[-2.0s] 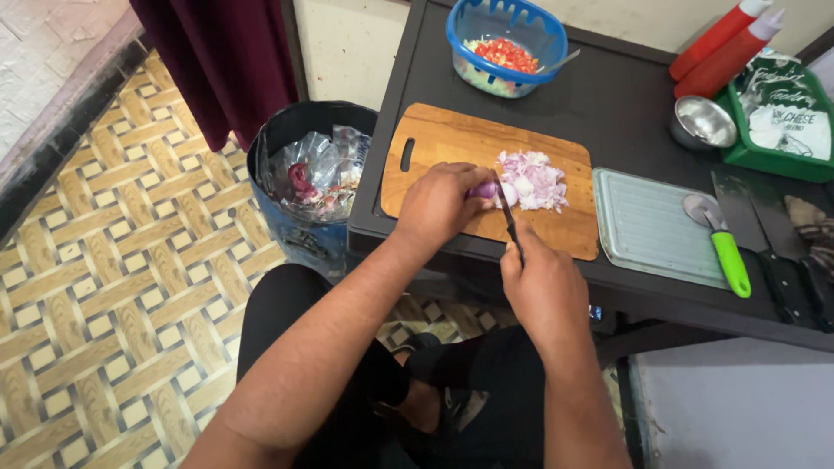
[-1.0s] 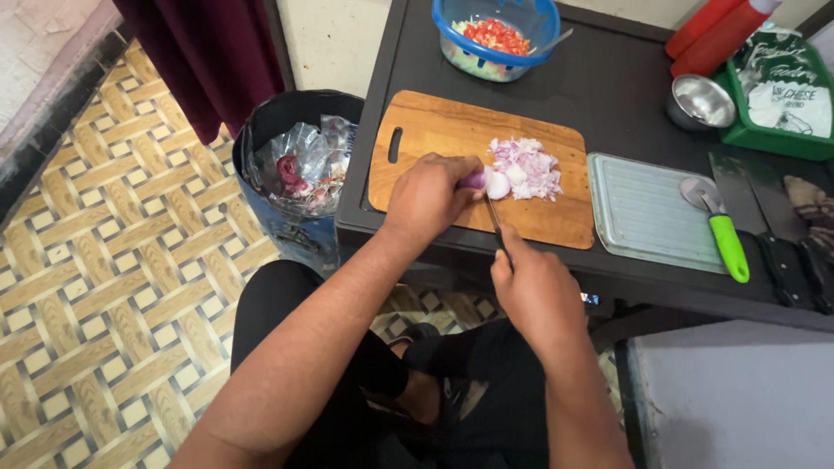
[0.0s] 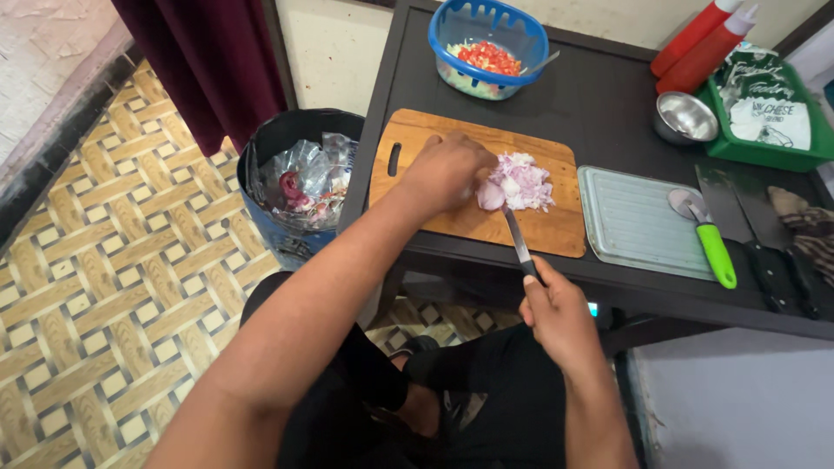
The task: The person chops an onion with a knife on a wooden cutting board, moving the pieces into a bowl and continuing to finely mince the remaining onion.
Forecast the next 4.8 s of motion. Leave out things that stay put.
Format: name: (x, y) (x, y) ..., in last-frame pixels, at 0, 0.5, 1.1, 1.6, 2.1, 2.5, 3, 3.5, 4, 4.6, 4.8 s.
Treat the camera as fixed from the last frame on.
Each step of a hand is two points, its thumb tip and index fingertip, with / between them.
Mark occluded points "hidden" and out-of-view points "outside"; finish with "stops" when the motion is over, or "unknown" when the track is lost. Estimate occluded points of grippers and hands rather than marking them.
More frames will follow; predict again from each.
small black-handled knife: (520, 244) (512, 243) (514, 244) (537, 238) (547, 238) (546, 236) (516, 245) (530, 234) (512, 239) (510, 236) (503, 233)
peeled red onion chunk: (476, 194) (486, 199) (470, 164) (462, 162) (454, 161) stops
red onion slice: (490, 197) hidden hidden (498, 194) (492, 202) (493, 202) (488, 205) (482, 208) (479, 202) stops
left hand: (475, 183)/(492, 167) (477, 201)/(488, 197) (472, 171)/(470, 167) (491, 188)/(497, 179) (486, 195)/(488, 191) (477, 218)/(494, 204) (481, 216)/(474, 206) (476, 221)/(487, 202) (481, 225)/(476, 194) (481, 220)/(482, 196) (478, 215)/(476, 202)
right hand: (527, 280)/(523, 255) (520, 276)/(522, 250) (526, 278)/(527, 248) (544, 277)/(549, 250) (553, 276)/(557, 250) (554, 275)/(558, 250) (522, 276)/(529, 253) (537, 265)/(543, 241) (517, 273)/(526, 243) (510, 268)/(521, 236) (506, 269)/(517, 231)

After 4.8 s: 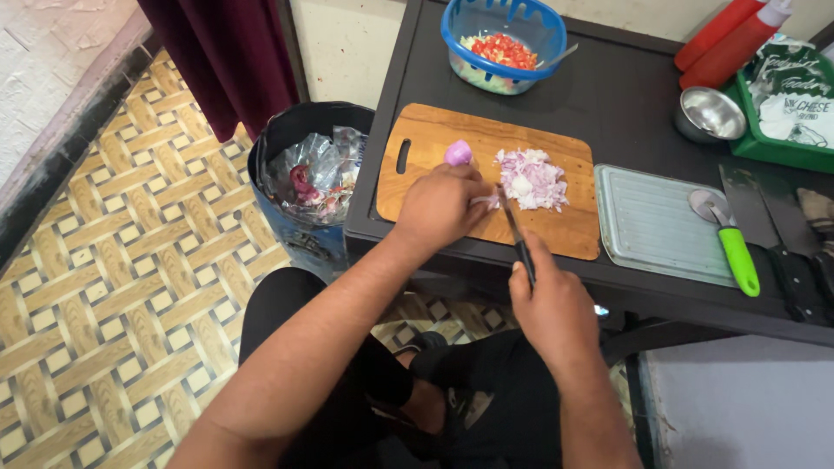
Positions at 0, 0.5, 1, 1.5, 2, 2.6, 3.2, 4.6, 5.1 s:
small black-handled knife: (515, 229) (501, 221) (507, 226) (504, 231) (504, 228) (505, 235) (491, 217) (503, 239) (487, 223)
left hand: (489, 210)/(487, 197) (487, 203)/(480, 197) (491, 205)/(481, 200) (486, 202)/(479, 197) stops
right hand: (517, 267)/(530, 228) (504, 260)/(508, 224) (512, 267)/(519, 231) (510, 284)/(516, 244) (509, 268)/(516, 226) (514, 287)/(516, 246) (495, 249)/(498, 213) (508, 278)/(515, 248) (491, 256)/(497, 226)

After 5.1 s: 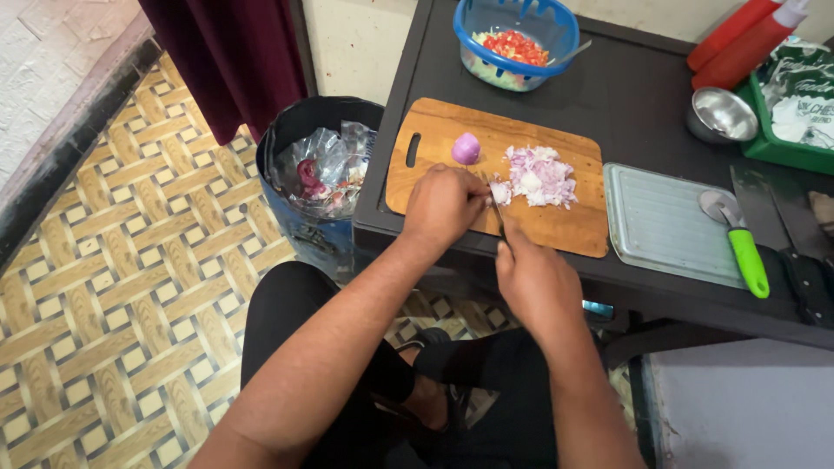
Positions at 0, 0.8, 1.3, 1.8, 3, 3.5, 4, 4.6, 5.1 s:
small black-handled knife: (499, 218) (503, 218) (516, 231) (496, 212) (508, 248) (522, 221) (537, 237) (533, 239) (539, 230)
left hand: (485, 201)/(486, 192) (487, 201)/(485, 192) (484, 198)/(481, 192) (484, 198)/(483, 194) (479, 195)/(483, 191) (475, 188)/(476, 175) (478, 185)/(476, 180) (500, 183)/(515, 165) (481, 175)/(480, 158)
right hand: (503, 250)/(509, 221) (506, 253)/(515, 221) (525, 277)/(532, 245) (501, 242)/(507, 214) (520, 291)/(522, 258) (537, 248)/(539, 226) (553, 268)/(553, 243) (546, 275)/(546, 247) (547, 259)/(553, 237)

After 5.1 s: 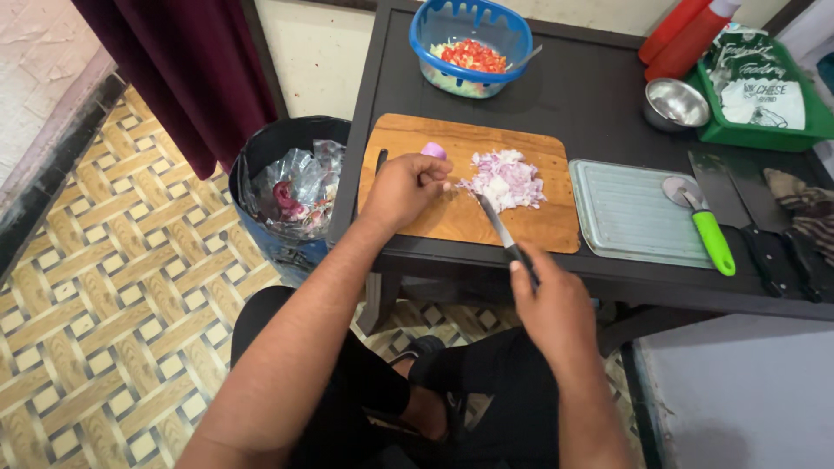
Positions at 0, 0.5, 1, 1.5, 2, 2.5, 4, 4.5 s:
small black-handled knife: (504, 236) (509, 216) (515, 211) (541, 233) (524, 226) (590, 190) (567, 161) (547, 162)
left hand: (446, 187)/(444, 170) (442, 176)/(440, 168) (442, 177)/(440, 169) (441, 179)/(439, 171) (444, 179)/(442, 172) (451, 178)/(449, 157) (445, 161)/(440, 137) (449, 169)/(449, 145)
right hand: (515, 263)/(519, 241) (521, 241)/(528, 227) (528, 242)/(532, 228) (564, 251)/(564, 234) (542, 248)/(543, 231) (618, 210)/(621, 193) (581, 187)/(585, 173) (557, 195)/(563, 181)

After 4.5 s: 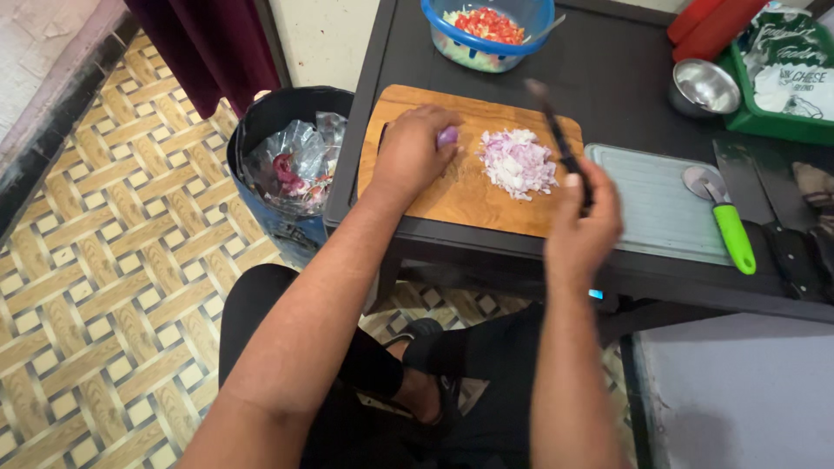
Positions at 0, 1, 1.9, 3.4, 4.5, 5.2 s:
small black-handled knife: (562, 142) (513, 154) (515, 154) (493, 226) (492, 223) (554, 189)
left hand: (455, 147)/(456, 121) (456, 157)/(461, 129) (473, 193)/(473, 182) (471, 184)/(465, 174) (453, 149)/(467, 127) (447, 146)/(455, 117)
right hand: (571, 178)/(578, 163) (531, 184)/(538, 168) (532, 183)/(540, 167) (494, 267)/(504, 226) (497, 257)/(510, 228) (564, 226)/(568, 217)

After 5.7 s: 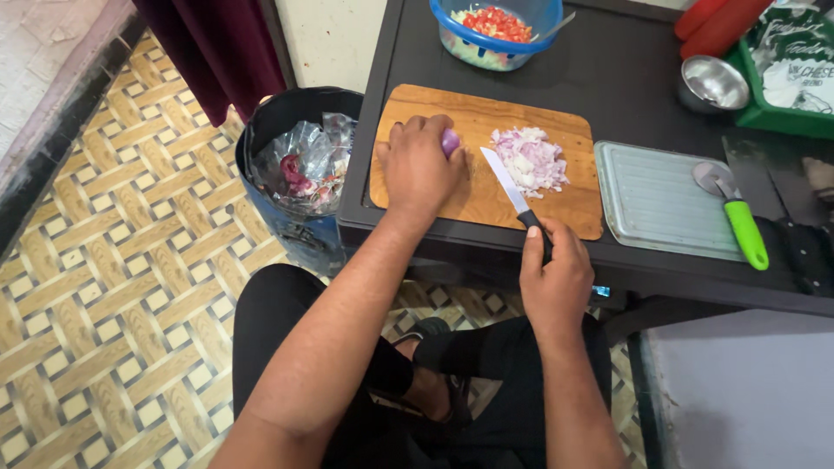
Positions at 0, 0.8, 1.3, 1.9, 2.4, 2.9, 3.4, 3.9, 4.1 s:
small black-handled knife: (517, 201) (548, 196) (553, 200) (559, 177) (587, 174) (582, 179) (585, 181) (536, 204) (526, 208)
peeled red onion chunk: (450, 141) (416, 108) (417, 107) (434, 113) (484, 153) (482, 154) (486, 166) (492, 178) (491, 178)
left hand: (459, 151)/(448, 126) (425, 107)/(412, 88) (423, 109)/(405, 90) (445, 120)/(428, 95) (492, 163)/(492, 135) (488, 159)/(482, 136) (498, 187)/(495, 151) (498, 197)/(495, 167) (499, 194)/(497, 169)
right hand: (534, 230)/(543, 221) (558, 229)/(562, 220) (572, 223)/(579, 211) (573, 204)/(581, 194) (598, 208)/(603, 201) (595, 210)/(599, 205) (589, 221)/(600, 206) (541, 244)/(555, 217) (530, 247)/(541, 214)

